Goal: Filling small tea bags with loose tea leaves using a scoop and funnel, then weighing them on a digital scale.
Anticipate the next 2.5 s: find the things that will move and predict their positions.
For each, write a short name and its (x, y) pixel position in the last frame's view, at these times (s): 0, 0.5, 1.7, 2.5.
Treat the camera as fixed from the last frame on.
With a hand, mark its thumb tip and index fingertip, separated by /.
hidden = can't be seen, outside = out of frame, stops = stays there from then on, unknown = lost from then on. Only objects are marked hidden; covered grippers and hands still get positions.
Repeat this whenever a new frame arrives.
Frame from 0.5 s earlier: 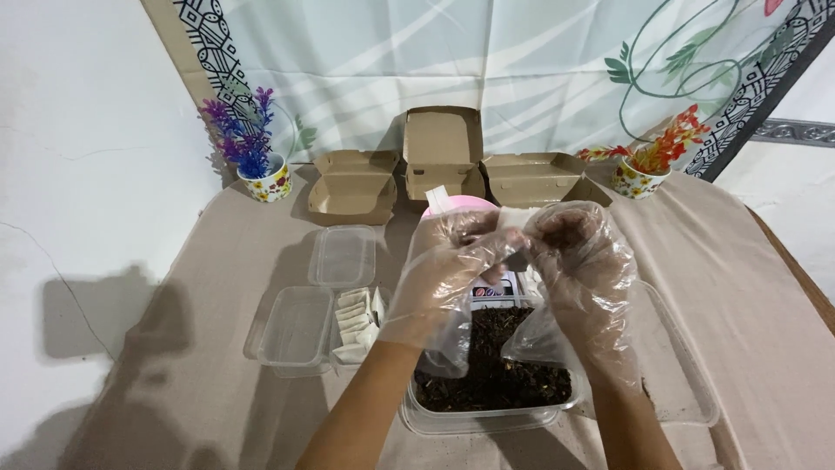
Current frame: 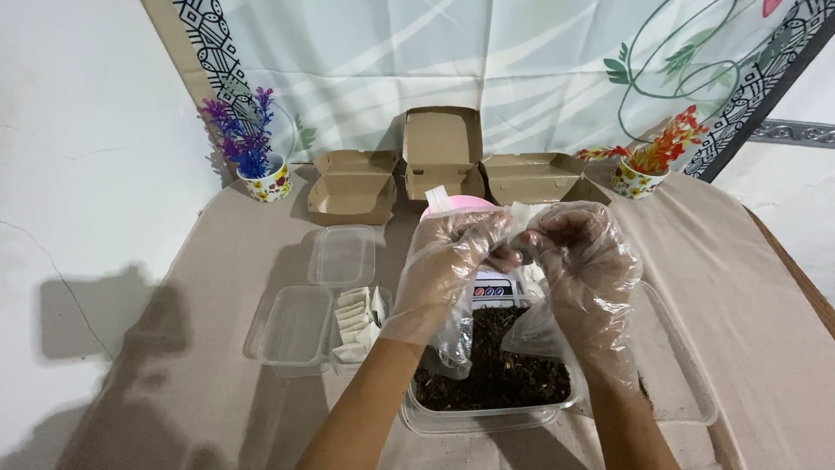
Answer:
left hand: (495, 229)/(502, 237) (484, 223)/(497, 231) (502, 243)/(509, 226) (510, 261)/(518, 230)
right hand: (522, 232)/(545, 226) (539, 225)/(556, 233) (530, 231)/(547, 228) (525, 223)/(530, 214)

